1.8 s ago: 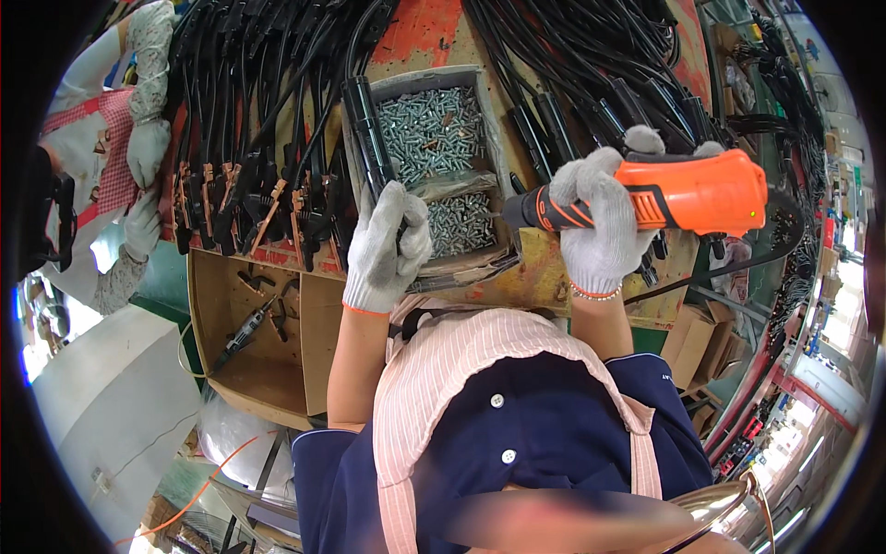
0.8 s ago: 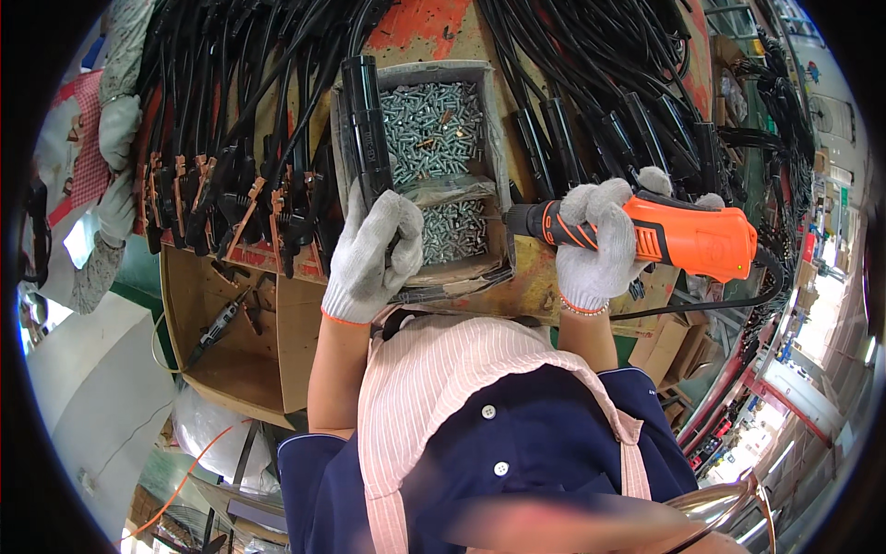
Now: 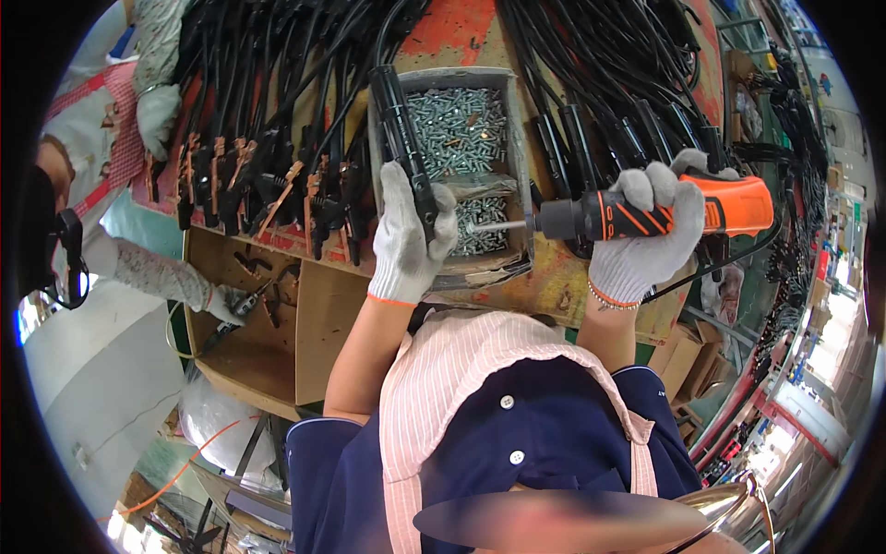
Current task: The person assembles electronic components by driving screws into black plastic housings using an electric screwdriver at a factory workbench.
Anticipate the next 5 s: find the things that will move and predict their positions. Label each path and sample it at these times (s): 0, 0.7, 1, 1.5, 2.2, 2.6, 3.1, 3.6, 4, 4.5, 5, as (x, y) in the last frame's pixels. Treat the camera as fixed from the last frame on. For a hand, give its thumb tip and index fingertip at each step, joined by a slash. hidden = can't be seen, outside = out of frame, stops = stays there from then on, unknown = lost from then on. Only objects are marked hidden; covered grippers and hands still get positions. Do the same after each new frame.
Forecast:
orange electric screwdriver: (653, 212) (625, 197) (630, 228) (621, 234) (650, 131) (610, 88) (610, 82) (638, 150) (631, 175) (633, 177) (639, 177)
left hand: (387, 166)/(445, 204) (377, 169)/(445, 204) (376, 169)/(442, 191) (374, 174)/(440, 177) (443, 199)/(430, 170) (451, 206)/(426, 172) (444, 200)/(433, 177) (460, 194)/(419, 161) (462, 193)/(410, 161) (456, 189)/(423, 163) (456, 191)/(411, 167)
right hand: (688, 188)/(728, 170) (613, 172)/(673, 131) (587, 200)/(661, 148) (506, 209)/(569, 161) (617, 88)/(730, 101) (566, 51)/(618, 32) (573, 43)/(628, 26) (660, 120)/(713, 98) (614, 147)/(711, 118) (624, 147)/(723, 119) (536, 137)/(677, 72)

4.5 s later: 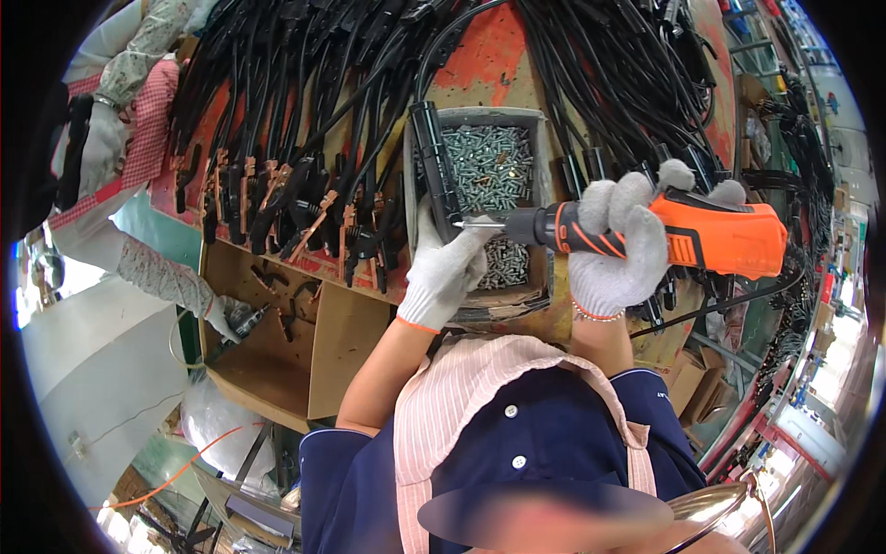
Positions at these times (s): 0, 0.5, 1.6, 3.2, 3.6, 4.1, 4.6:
orange electric screwdriver: (656, 231) (662, 236) (642, 238) (504, 167) (506, 211) stops
black electrode holder with cable: hidden hidden hidden hidden outside (449, 1) (444, 22)
left hand: (488, 226)/(455, 196) (487, 227)/(441, 197) (488, 236)/(450, 205) (295, 207)/(281, 185) (307, 192)/(289, 190) (408, 251)/(396, 235) (421, 270)/(414, 237)
right hand: (653, 211)/(740, 179) (577, 198)/(706, 142) (543, 202)/(601, 165) (493, 188)/(531, 126) (512, 106)/(545, 48) (437, 8)/outside (429, 9)/outside

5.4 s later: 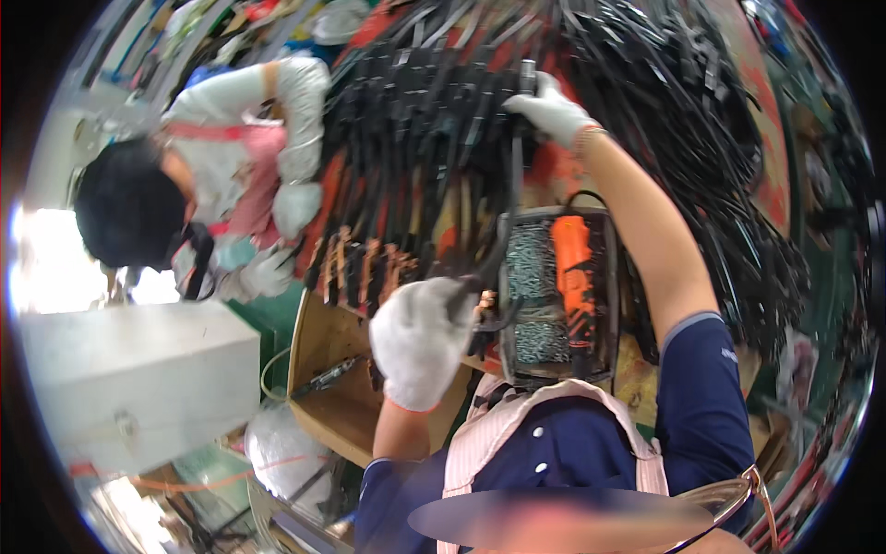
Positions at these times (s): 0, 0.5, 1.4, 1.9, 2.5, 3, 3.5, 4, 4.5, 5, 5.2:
black electrode holder with cable: (527, 94) (542, 191) (616, 197) (584, 199) (568, 181) (576, 202) (609, 185) (623, 234) (624, 237) (609, 235) (626, 236)
left hand: (472, 294)/(455, 288) (522, 275)/(505, 246) (565, 239)/(552, 192) (544, 220)/(529, 172) (537, 207)/(521, 164) (544, 227)/(521, 184) (560, 308)/(529, 261) (582, 336)/(542, 315) (600, 334)/(552, 338) (591, 333)/(558, 314) (613, 330)/(579, 294)
right hand: (513, 105)/(521, 94) (540, 148)/(530, 157) (598, 166)/(589, 152) (569, 165)/(562, 154) (559, 147)/(555, 113) (568, 153)/(547, 141) (623, 129)/(631, 170) (633, 157)/(631, 187) (641, 161)/(640, 187) (616, 190)/(604, 187) (627, 190)/(613, 185)

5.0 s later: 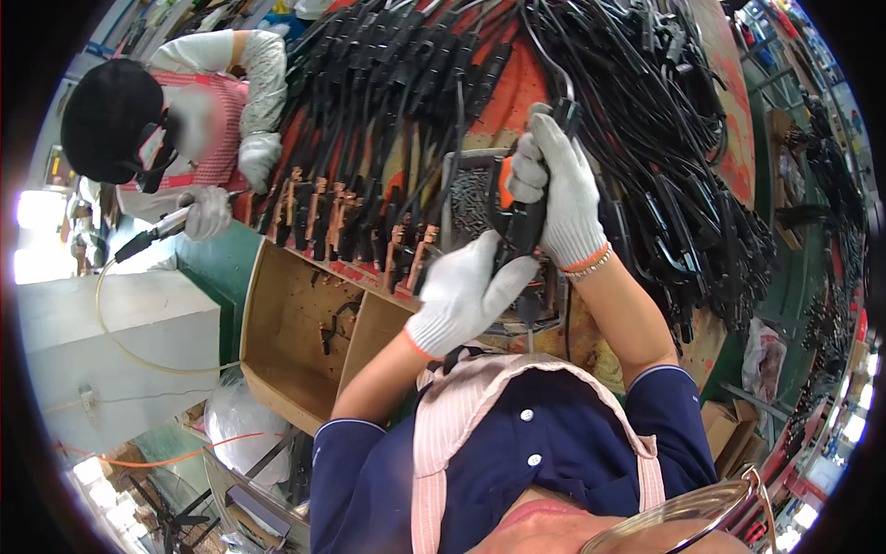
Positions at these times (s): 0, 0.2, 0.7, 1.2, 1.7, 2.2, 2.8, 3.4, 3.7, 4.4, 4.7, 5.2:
black electrode holder with cable: (545, 166) (565, 169) (541, 140) (541, 192) (538, 170) (534, 177) (546, 140) (543, 148) (556, 176) (574, 176) (540, 152) (470, 228)
left hand: (531, 270)/(498, 256) (557, 269)/(521, 236) (559, 250)/(525, 223) (517, 190)/(498, 153) (505, 192)/(490, 153) (510, 197)/(491, 153) (492, 172)/(464, 124) (494, 181)/(499, 144) (520, 164)/(495, 122) (541, 182)/(559, 143) (527, 185)/(515, 137) (510, 281)/(493, 255)
right hand: (550, 120)/(538, 118) (562, 120)/(548, 117) (528, 103)/(523, 93) (542, 123)/(528, 120) (529, 128)/(525, 112) (523, 137)/(512, 126) (528, 108)/(526, 90) (534, 99)/(528, 105) (572, 96)/(559, 121) (572, 107)/(558, 127) (551, 74)/(545, 81) (559, 299)/(569, 266)

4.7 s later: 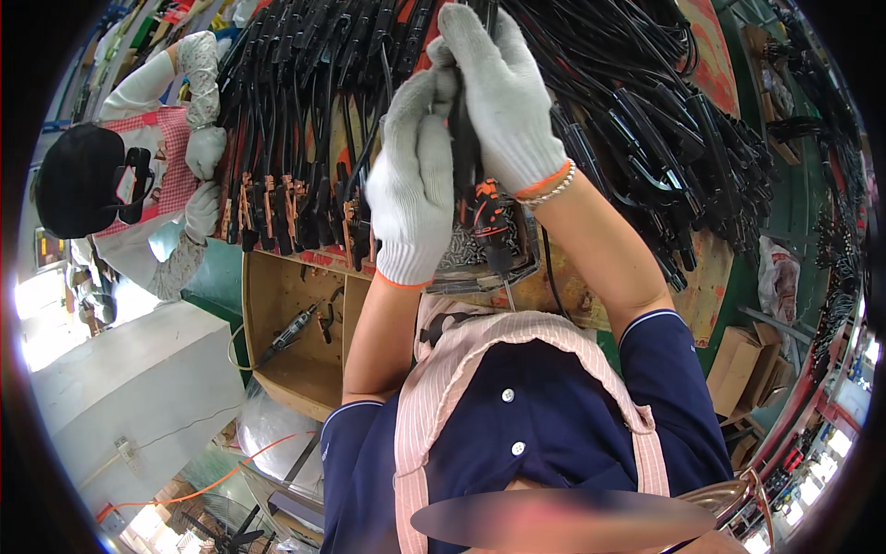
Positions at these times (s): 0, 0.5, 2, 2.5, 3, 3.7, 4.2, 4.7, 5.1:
orange electric screwdriver: (487, 202) (487, 202) (487, 202) (490, 206) (668, 290) (638, 278) (623, 269) (649, 272) (631, 249)
black electrode holder with cable: (468, 83) (429, 183) (437, 177) (449, 180) (441, 184) (465, 184) stops
left hand: (456, 122)/(433, 73) (479, 231)/(460, 206) (470, 215)/(471, 207) (469, 232)/(465, 206) (455, 221)/(463, 209) (439, 202)/(471, 260) (436, 200)/(470, 260) (424, 202)/(482, 225) (406, 200)/(469, 194)
right hand: outside/(466, 10) (537, 241)/(540, 203) (540, 255)/(554, 217) (492, 217)/(509, 171) (711, 279)/(717, 204) (643, 265)/(740, 252) (619, 258)/(721, 248) (698, 260)/(745, 244) (672, 222)/(720, 206)

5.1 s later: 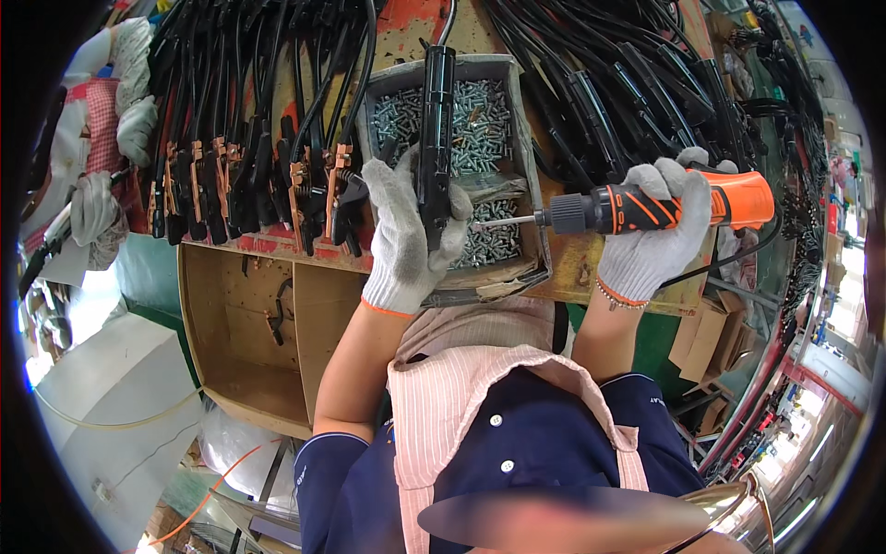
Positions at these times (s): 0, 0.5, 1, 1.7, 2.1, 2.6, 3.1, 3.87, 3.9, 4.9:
orange electric screwdriver: (662, 206) (632, 181) (672, 261) (635, 288) (660, 251) (671, 161) (659, 154) (668, 164) (672, 163) (656, 173)
black electrode holder with cable: (436, 136) (438, 134) (445, 135) (427, 135) (418, 128) (430, 136) (435, 139) (439, 134) stops
left hand: (369, 158)/(442, 154) (363, 161)/(444, 156) (383, 151)/(449, 156) (367, 162)/(444, 184) (355, 170)/(438, 151) (460, 200)/(440, 179) (469, 211)/(437, 176) (480, 203)/(445, 167) stops
right hand: (696, 178)/(735, 165) (661, 151)/(688, 137) (634, 237)/(740, 179) (532, 265)/(725, 195) (535, 236)/(648, 129) (662, 131)/(735, 125) (625, 132)/(717, 113) (623, 131)/(716, 114) (627, 129)/(727, 112) (688, 147)/(741, 135)

